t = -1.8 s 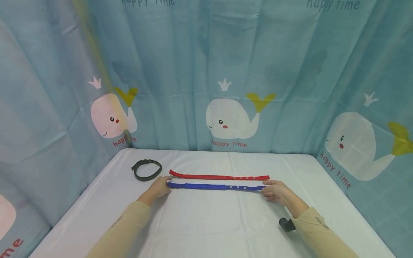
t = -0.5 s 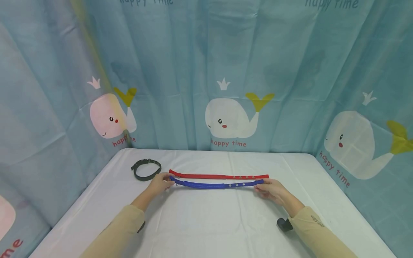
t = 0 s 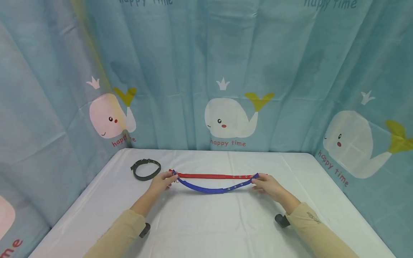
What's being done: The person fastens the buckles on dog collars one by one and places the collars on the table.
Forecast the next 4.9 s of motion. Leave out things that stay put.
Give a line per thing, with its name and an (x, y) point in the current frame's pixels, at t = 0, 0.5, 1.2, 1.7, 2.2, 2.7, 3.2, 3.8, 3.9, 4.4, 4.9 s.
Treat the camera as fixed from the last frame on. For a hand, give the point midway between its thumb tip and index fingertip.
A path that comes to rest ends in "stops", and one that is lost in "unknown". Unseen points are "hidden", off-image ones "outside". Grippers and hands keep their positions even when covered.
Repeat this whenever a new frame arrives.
left hand: (172, 177) (178, 168) (183, 165) (186, 162) (195, 164) (200, 167) (203, 170) (205, 173) stops
right hand: (249, 181) (245, 170) (243, 157) (238, 159) (230, 162) (224, 166) (221, 168) (218, 170) (217, 170) (215, 173) (215, 173)

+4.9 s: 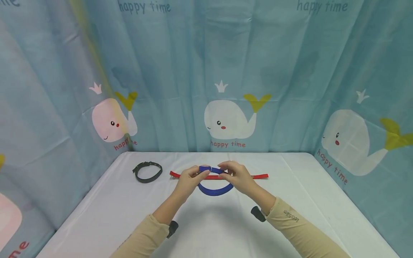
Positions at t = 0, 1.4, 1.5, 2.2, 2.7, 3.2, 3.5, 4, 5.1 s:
blue dog collar: (216, 191) (214, 187) (214, 187) (213, 188) (211, 186) (213, 190) (212, 192) (210, 192) (206, 205)
left hand: (206, 172) (205, 168) (204, 168) (206, 168) (204, 170) (213, 177) (212, 180) (209, 183) (212, 184)
right hand: (214, 173) (214, 174) (214, 174) (214, 175) (221, 164) (198, 169) (193, 173) (200, 173) (206, 164)

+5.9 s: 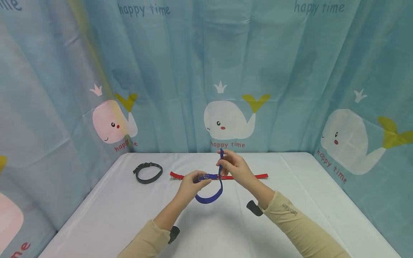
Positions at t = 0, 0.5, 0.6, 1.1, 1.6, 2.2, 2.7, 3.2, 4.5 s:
right hand: (213, 158) (216, 167) (216, 170) (217, 175) (210, 176) (209, 178) (209, 171) (201, 175) (210, 163)

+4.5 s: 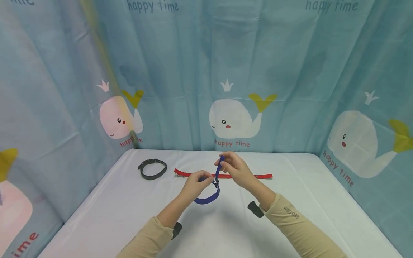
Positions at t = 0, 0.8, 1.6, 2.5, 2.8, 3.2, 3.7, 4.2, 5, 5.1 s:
blue dog collar: (207, 199) (208, 197) (207, 198) (209, 194) (209, 193) (208, 192) stops
right hand: (216, 161) (221, 162) (217, 163) (212, 168) (216, 164) (215, 170) (216, 175) stops

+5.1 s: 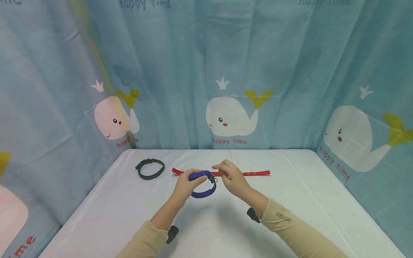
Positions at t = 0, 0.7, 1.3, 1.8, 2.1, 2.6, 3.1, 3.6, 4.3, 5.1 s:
blue dog collar: (203, 190) (197, 190) (184, 190) (163, 187) (153, 187) (146, 188) (142, 190) stops
left hand: (201, 177) (188, 175) (170, 188) (148, 191) (138, 191) (132, 193) (129, 195) (123, 197) (130, 188) (159, 176)
right hand: (211, 172) (202, 184) (191, 183) (190, 185) (197, 185) (173, 191) (150, 194) (154, 191) (194, 184) (250, 166)

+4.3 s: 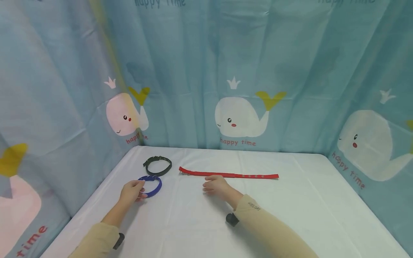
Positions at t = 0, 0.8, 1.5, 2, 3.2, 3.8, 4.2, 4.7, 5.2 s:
red dog collar: (228, 175) (228, 175) (228, 176) (228, 175) (227, 180) (227, 183) stops
left hand: (137, 184) (166, 174) (175, 173) (177, 175) (184, 165) (188, 161) (190, 159) (192, 157) (197, 158)
right hand: (201, 183) (258, 169) (276, 175) (268, 172) (265, 164) (263, 157) (257, 156) (252, 155) (247, 158)

